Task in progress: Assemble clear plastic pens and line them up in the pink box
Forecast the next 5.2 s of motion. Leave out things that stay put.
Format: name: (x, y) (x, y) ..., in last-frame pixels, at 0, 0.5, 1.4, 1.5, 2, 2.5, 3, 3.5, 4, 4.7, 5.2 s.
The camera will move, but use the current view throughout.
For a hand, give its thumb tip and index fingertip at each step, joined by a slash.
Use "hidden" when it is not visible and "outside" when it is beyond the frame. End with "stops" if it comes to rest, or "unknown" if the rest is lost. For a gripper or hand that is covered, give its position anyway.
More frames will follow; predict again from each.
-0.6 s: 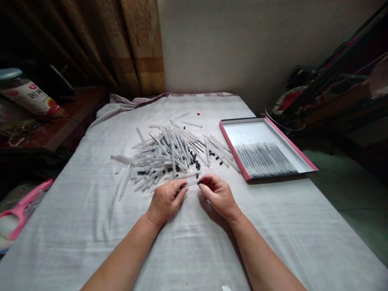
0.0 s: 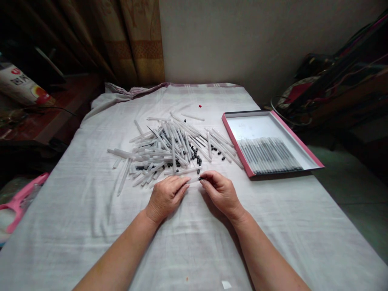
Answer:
clear plastic pen: (187, 183) (188, 185) (189, 184) (189, 184) (189, 184) (190, 183) (196, 177) (198, 178) (206, 171) (199, 174) (196, 174)
left hand: (188, 187)/(192, 181) (188, 188)/(192, 181) (189, 188)/(192, 182) (189, 188)/(192, 182) (189, 188)/(192, 182) (189, 188)/(192, 182) (184, 183)/(183, 182) (185, 183)/(185, 183) (166, 173)/(168, 170) (166, 174)/(168, 171) (171, 177)/(174, 173)
right hand: (202, 181)/(199, 179) (201, 182)/(200, 188) (202, 185)/(198, 180) (201, 186)/(198, 182) (202, 185)/(198, 181) (202, 184)/(197, 184) (213, 172)/(212, 178) (213, 171)/(211, 174) (218, 168)/(217, 171) (213, 173)/(209, 174) (211, 173)/(207, 174)

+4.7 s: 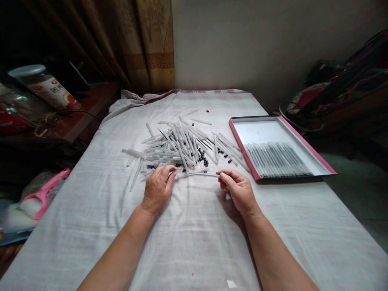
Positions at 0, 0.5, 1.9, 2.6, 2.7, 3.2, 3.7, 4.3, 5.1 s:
clear plastic pen: (206, 175) (203, 175) (202, 185) (308, 142) (310, 148) (303, 159) (304, 160) hidden hidden
clear pen cap: (173, 171) (180, 173) (188, 184) hidden hidden hidden hidden hidden hidden
clear plastic pen: hidden hidden hidden hidden hidden hidden hidden (191, 166) (193, 177)
left hand: (175, 173)/(176, 170) (179, 176)/(182, 172) (192, 184)/(191, 183) (191, 182)/(192, 178) (191, 183)/(192, 179) (190, 183)/(192, 180) (191, 183)/(193, 180) (166, 166)/(171, 178) (187, 182)/(190, 175)
right hand: (220, 174)/(215, 175) (218, 174)/(214, 175) (211, 185)/(205, 188) (316, 152)/(314, 149) (321, 153)/(317, 152) (309, 159)/(306, 160) (307, 159)/(309, 159) (196, 166)/(199, 169) (203, 179)/(198, 177)

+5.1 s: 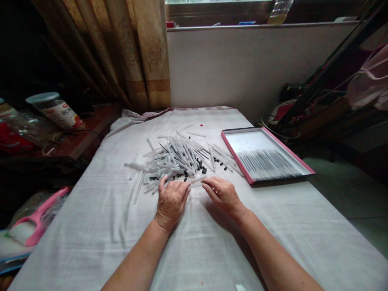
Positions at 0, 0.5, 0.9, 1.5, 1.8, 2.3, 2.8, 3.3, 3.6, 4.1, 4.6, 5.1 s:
thin black ink refill: hidden hidden (204, 157) (222, 162) (217, 172) (209, 175) (197, 178) hidden hidden hidden hidden hidden
right hand: (204, 185)/(199, 185) (211, 163)/(212, 165) (213, 163)/(212, 163) (242, 158)/(239, 161) (234, 163)/(232, 167) (226, 165)/(226, 170) (208, 177)/(202, 177) (207, 184)/(200, 171) (211, 183)/(202, 179) (207, 184)/(204, 184) stops

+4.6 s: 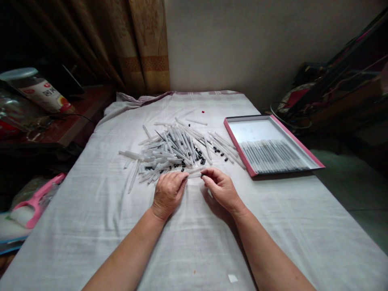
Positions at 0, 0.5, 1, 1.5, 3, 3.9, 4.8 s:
right hand: (203, 177)/(200, 174) (203, 177)/(200, 175) (205, 180)/(201, 178) (204, 177)/(203, 184) (204, 179)/(203, 181) (204, 180)/(202, 182) (211, 172)/(209, 172)

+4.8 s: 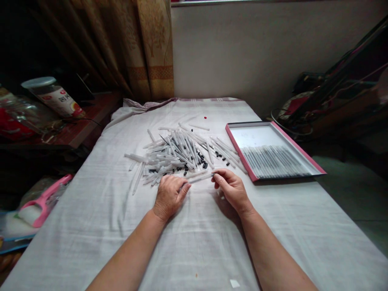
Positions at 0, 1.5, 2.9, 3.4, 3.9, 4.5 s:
clear plastic pen: (199, 179) (200, 183) (198, 181) (195, 186) (193, 189) (191, 192)
clear pen cap: hidden (163, 169) (173, 180) (178, 184) (180, 188) (183, 192)
left hand: (190, 185)/(188, 185) (167, 172)/(167, 170) (173, 181)/(173, 178) (177, 185)/(180, 182) (181, 189)/(183, 187) (185, 192)/(185, 193)
right hand: (213, 175)/(211, 175) (204, 187)/(200, 186) (205, 184)/(198, 181) (203, 188)/(196, 186) (201, 192)/(195, 191) (197, 194)/(192, 195)

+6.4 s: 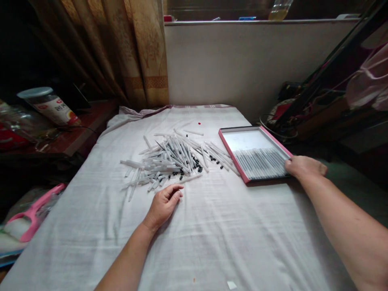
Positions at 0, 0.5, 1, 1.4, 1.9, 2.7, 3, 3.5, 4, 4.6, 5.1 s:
clear pen barrel: hidden hidden (189, 169) (202, 165) (185, 178) (180, 181) stops
thin black ink refill: hidden hidden hidden hidden hidden (197, 161) (202, 160) (204, 163) (213, 156) (202, 164) (186, 174)
left hand: (181, 192)/(184, 188) (181, 192)/(184, 189) (181, 193)/(185, 189) (175, 189)/(178, 182) (174, 189)/(177, 183) (174, 188)/(176, 182) stops

